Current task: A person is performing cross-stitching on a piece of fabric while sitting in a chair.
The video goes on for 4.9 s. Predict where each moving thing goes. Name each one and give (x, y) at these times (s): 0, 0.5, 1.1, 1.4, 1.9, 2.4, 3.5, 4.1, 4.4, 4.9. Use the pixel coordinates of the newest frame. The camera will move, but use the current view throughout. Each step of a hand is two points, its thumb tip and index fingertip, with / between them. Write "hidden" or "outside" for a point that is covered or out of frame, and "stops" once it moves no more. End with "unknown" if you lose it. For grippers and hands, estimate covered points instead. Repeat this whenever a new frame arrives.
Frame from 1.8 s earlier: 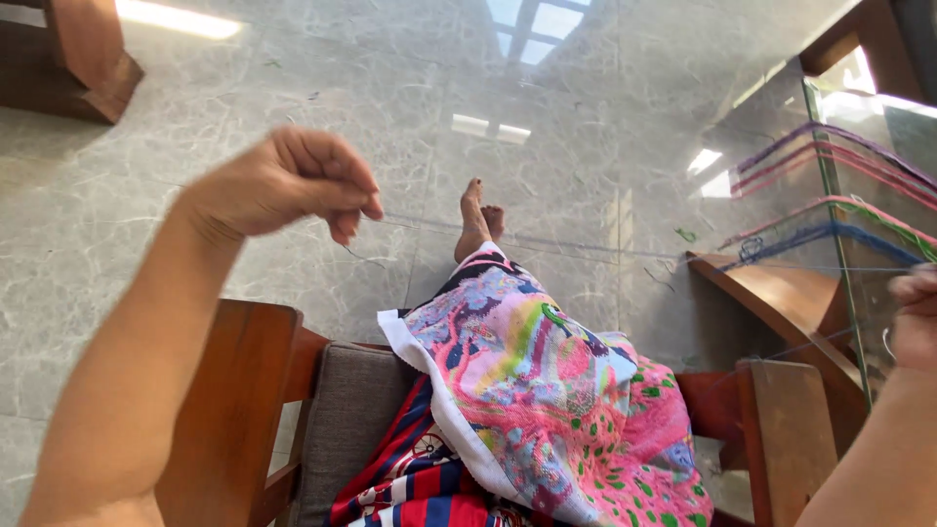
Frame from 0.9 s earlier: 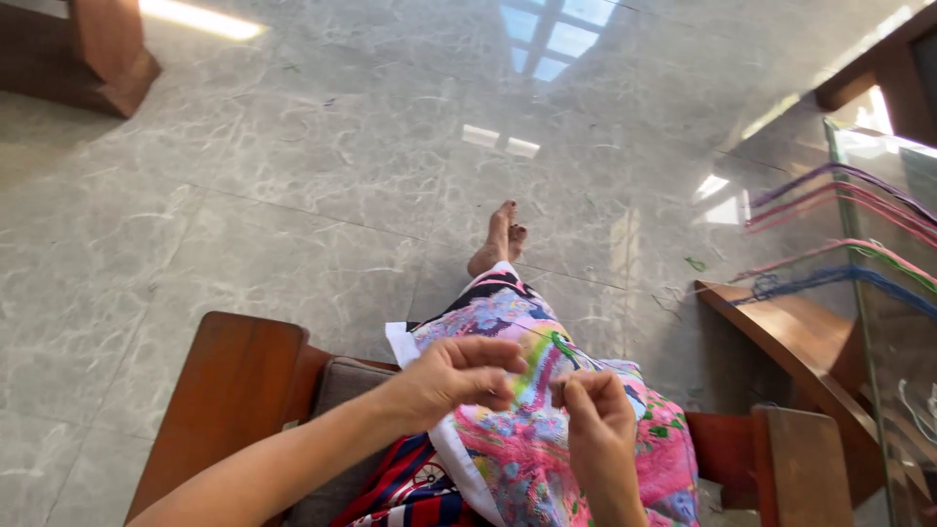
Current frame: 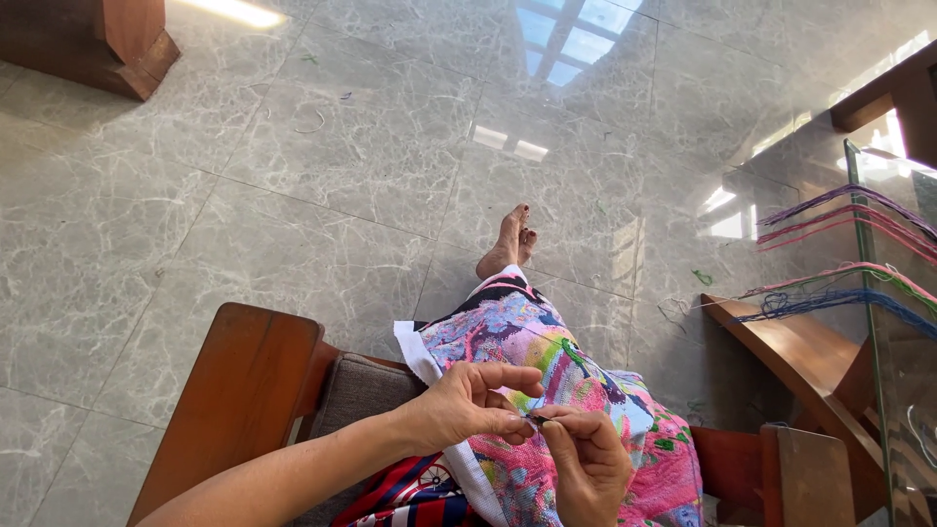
blue embroidery thread: (533, 405) (533, 417) (525, 397) (519, 389) (524, 395) (522, 397) (554, 424) hidden hidden hidden
sewing needle: (527, 420) (536, 436) (535, 433) (532, 430) (532, 433) (527, 422) hidden hidden hidden (601, 393)
small silver needle threader: (537, 420) (546, 434) (542, 429) (541, 430) (541, 437) (547, 449) hidden hidden hidden outside
left hand: (523, 426)/(542, 381) (531, 450)/(536, 423) (544, 442)/(538, 370) (540, 440)/(525, 353) (532, 442)/(536, 366) (524, 423)/(532, 372) (434, 327)/(423, 316) unknown
right hand: (549, 425)/(556, 427) (562, 433)/(566, 438) (553, 435)/(559, 437) (553, 436)/(556, 442) (551, 443)/(555, 451) (565, 457)/(568, 465) unknown

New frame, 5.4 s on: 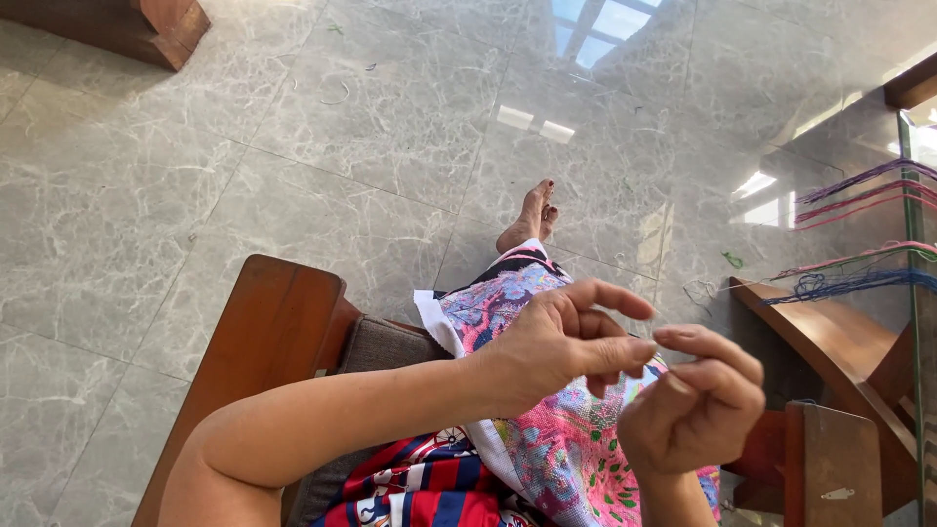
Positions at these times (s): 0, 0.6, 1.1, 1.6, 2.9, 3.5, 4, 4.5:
blue embroidery thread: hidden (639, 334) (624, 311) hidden (542, 314) (610, 341) (617, 328) hidden
sewing needle: (653, 344) (765, 353) (849, 383) hidden hidden (741, 311) (686, 302) hidden
left hand: (646, 348)/(641, 323) (573, 316)/(580, 297) (438, 244)/(445, 243) (371, 233)/(398, 202) (496, 319)/(499, 324) (470, 377)/(464, 379) (490, 389)/(497, 389) unknown
right hand: (690, 362)/(682, 376) (771, 345)/(771, 348) (871, 380)/(853, 381) (771, 352)/(775, 351) (592, 337)/(593, 290) (749, 313)/(749, 319) (686, 308)/(689, 301) (712, 349)/(694, 331)

